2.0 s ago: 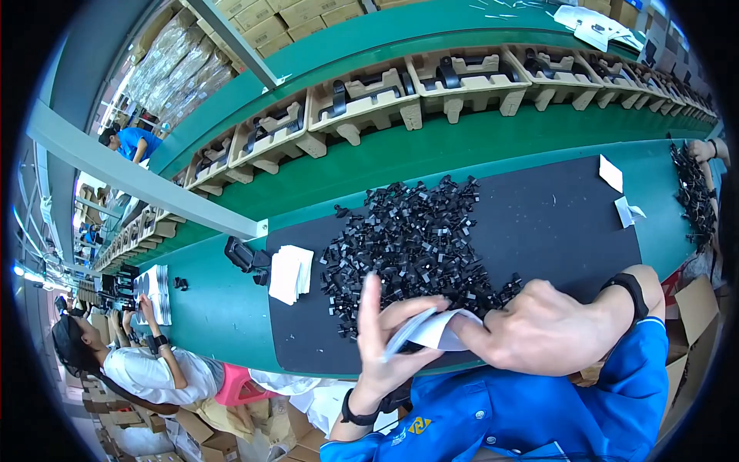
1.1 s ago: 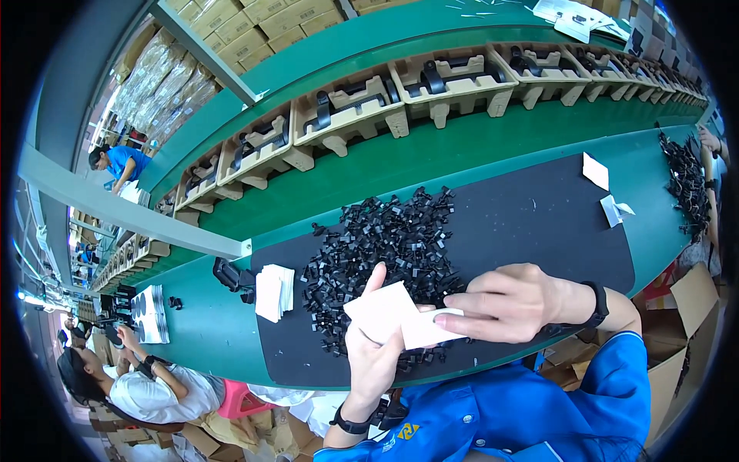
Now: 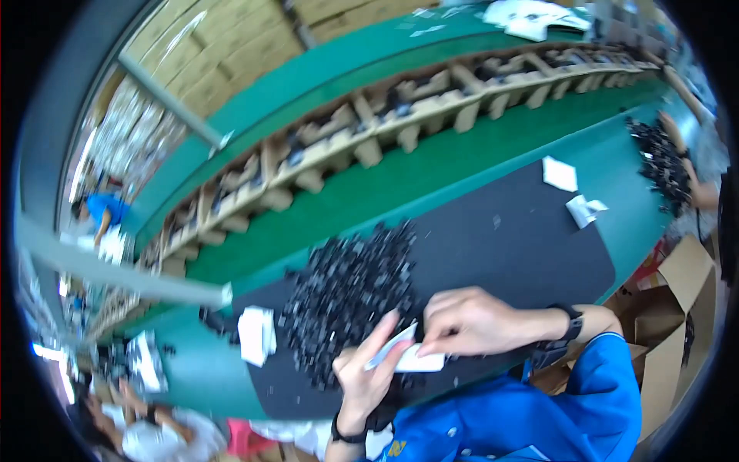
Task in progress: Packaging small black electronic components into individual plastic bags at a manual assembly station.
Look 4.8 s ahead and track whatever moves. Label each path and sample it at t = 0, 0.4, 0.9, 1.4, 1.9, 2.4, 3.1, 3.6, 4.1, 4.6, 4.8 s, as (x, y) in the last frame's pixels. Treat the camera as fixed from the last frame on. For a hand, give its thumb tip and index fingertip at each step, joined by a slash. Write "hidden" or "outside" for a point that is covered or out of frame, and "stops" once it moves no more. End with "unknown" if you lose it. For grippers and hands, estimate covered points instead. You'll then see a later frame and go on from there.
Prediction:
handheld bunch of small white bags: (390, 346) (283, 293) (313, 297) (343, 299) (374, 358) (372, 361) (379, 356) (350, 373) (368, 371) (379, 364) (376, 360)
small white bag: (420, 359) (540, 49) (525, 52) hidden hidden hidden hidden hidden hidden hidden hidden
small white bag: hidden hidden hidden hidden hidden hidden (388, 357) (363, 379) (374, 375) (391, 371) (391, 364)
left hand: (403, 341)/(382, 308) (287, 300)/(265, 285) (293, 284)/(267, 272) (367, 310)/(360, 287) (387, 355)/(396, 334) (387, 369)/(402, 350) (421, 385)/(417, 344) (380, 372)/(367, 339) (394, 367)/(382, 337) (401, 361)/(388, 325) (403, 354)/(367, 315)
right hand: (424, 351)/(433, 344) (542, 47)/(549, 49) (528, 55)/(534, 53) (434, 263)/(394, 193) (396, 370)/(360, 336) (396, 391)/(374, 362) (405, 371)/(384, 357) (401, 254)/(398, 250) (402, 375)/(393, 362) (435, 372)/(420, 355) (425, 370)/(413, 353)

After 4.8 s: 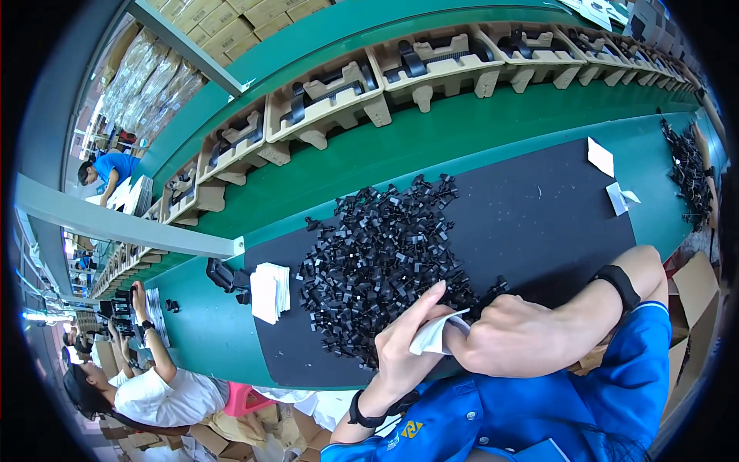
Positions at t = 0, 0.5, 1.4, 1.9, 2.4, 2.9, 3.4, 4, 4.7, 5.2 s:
handheld bunch of small white bags: (427, 330) (372, 352) (404, 315) (477, 335) (364, 229) (360, 210) (344, 235) (411, 237) (413, 343) (411, 351)
small white bag: (446, 336) (437, 354) (469, 319) (517, 326) (594, 29) (585, 39) hidden hidden hidden hidden
left hand: (453, 325)/(427, 277) (428, 357)/(358, 293) (452, 325)/(404, 266) (489, 325)/(471, 283) (387, 228)/(371, 224) (387, 217)/(364, 213) (370, 224)/(327, 216) (424, 240)/(426, 229) (429, 347)/(439, 325) (445, 368)/(446, 328)
right hand: (483, 345)/(474, 326) (449, 349)/(438, 309) (498, 315)/(482, 302) (530, 322)/(524, 313) (598, 32)/(602, 33) (591, 41)/(592, 39) (553, 34)/(552, 21) (471, 253)/(438, 170) (434, 354)/(416, 330) (434, 353)/(427, 327)

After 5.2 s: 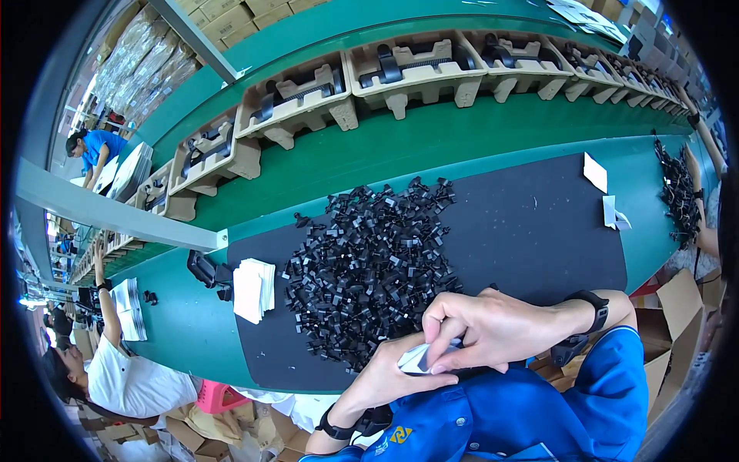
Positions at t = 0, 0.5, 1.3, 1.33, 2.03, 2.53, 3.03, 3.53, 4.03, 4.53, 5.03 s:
handheld bunch of small white bags: (410, 359) (402, 328) (377, 356) (380, 356) (390, 351) (367, 359) (382, 328) (458, 329) (348, 221) (351, 213) (392, 286)
small white bag: (424, 358) (412, 330) (399, 360) (401, 358) (428, 343) (430, 358) (443, 337) (500, 334) (601, 47) (595, 55) hidden
small black plastic component: hidden hidden (426, 312) (426, 350) hidden hidden hidden hidden hidden hidden hidden
left hand: (446, 377)/(446, 335) (442, 350)/(438, 296) (410, 352)/(401, 304) (410, 350)/(399, 302) (425, 346)/(371, 290) (413, 357)/(362, 297) (430, 338)/(371, 277) (473, 323)/(451, 277) (366, 225)/(335, 210) (362, 219)/(329, 204) (420, 295)/(412, 264)
right hand: (442, 363)/(435, 336) (436, 348)/(398, 302) (453, 305)/(446, 292) (458, 345)/(449, 332) (451, 357)/(440, 336) (449, 349)/(435, 343) (471, 335)/(454, 327) (515, 322)/(510, 313) (601, 46)/(606, 47) (600, 55)/(604, 50) (424, 322)/(391, 245)

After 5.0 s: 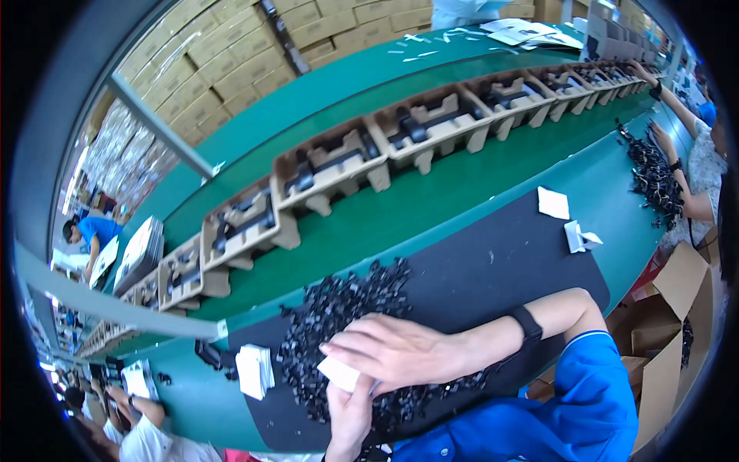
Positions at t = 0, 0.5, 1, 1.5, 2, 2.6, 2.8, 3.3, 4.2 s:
handheld bunch of small white bags: (341, 371) (361, 411) (375, 418) (353, 410) (374, 417) (375, 402) (346, 413) (367, 405) (380, 411)
small white bag: hidden hidden (373, 421) (363, 416) (384, 425) (398, 401) (387, 408) (405, 412) (413, 409)
left hand: (366, 373)/(359, 351) (378, 418)/(386, 403) (407, 429)/(403, 400) (380, 402)/(366, 380) (400, 414)/(393, 383) (392, 398)/(356, 365) (382, 411)/(320, 374) (399, 411)/(362, 365) (408, 416)/(364, 375)
right hand: (371, 393)/(327, 347) (391, 428)/(370, 422) (391, 425)/(377, 416) (404, 319)/(411, 308) (409, 430)/(393, 421) (423, 410)/(413, 401) (412, 423)/(394, 405) (420, 409)/(403, 408) (430, 411)/(417, 398)

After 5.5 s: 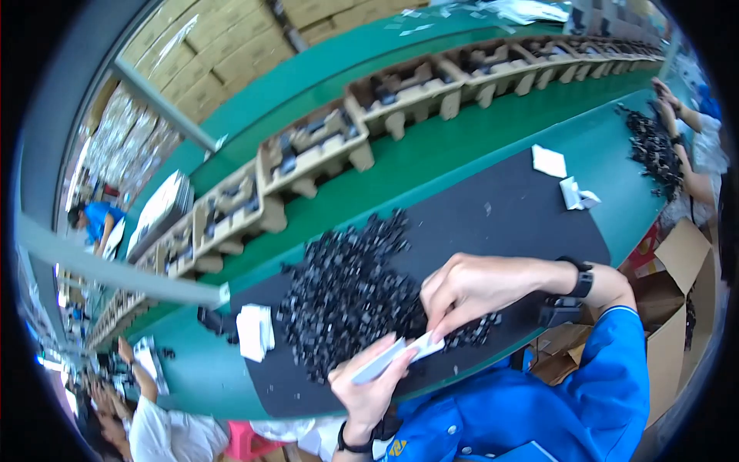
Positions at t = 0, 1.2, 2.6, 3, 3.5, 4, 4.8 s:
handheld bunch of small white bags: (378, 363) (314, 256) (368, 367) (373, 341) (343, 344) (370, 345) (364, 334)
small white bag: (425, 345) (515, 45) hidden hidden hidden hidden hidden
small white bag: hidden hidden (382, 365) (377, 335) (360, 343) (381, 342) (399, 324)
small black plastic component: hidden hidden hidden hidden (387, 245) (384, 341) hidden
left hand: (407, 351)/(390, 336) (339, 256)/(327, 254) (400, 361)/(401, 349) (402, 347)/(394, 332) (387, 340)/(371, 329) (396, 348)/(394, 322) (400, 321)/(394, 304)
right hand: (441, 329)/(434, 325) (521, 46)/(525, 44) (403, 365)/(388, 354) (405, 338)/(390, 323) (404, 247)/(396, 239) (419, 339)/(395, 328) (432, 319)/(437, 306)

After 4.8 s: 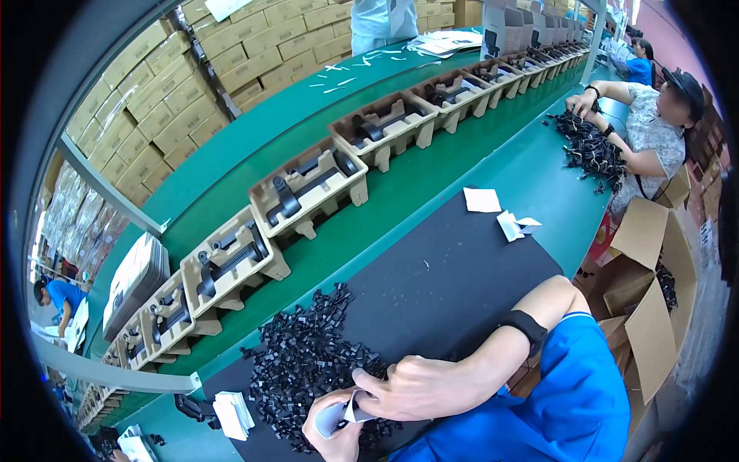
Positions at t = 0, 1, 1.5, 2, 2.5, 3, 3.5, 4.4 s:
handheld bunch of small white bags: (329, 419) (318, 396) (348, 412) (286, 363) (276, 351) (325, 355) (350, 377) (371, 418)
small white bag: (357, 408) (360, 390) (383, 386) (437, 80) (432, 89) hidden hidden hidden
left hand: (359, 403)/(350, 389) (344, 395)/(339, 380) (373, 394)/(365, 383) (298, 352)/(299, 348) (286, 344)/(286, 341) (326, 354)/(329, 342) (362, 380)/(373, 373) (405, 414)/(398, 403)
right hand: (386, 401)/(387, 390) (382, 378)/(361, 382) (396, 381)/(387, 375) (440, 79)/(447, 78) (437, 92)/(441, 85) (374, 339)/(321, 297) (386, 386)/(348, 378) (399, 405)/(391, 401)

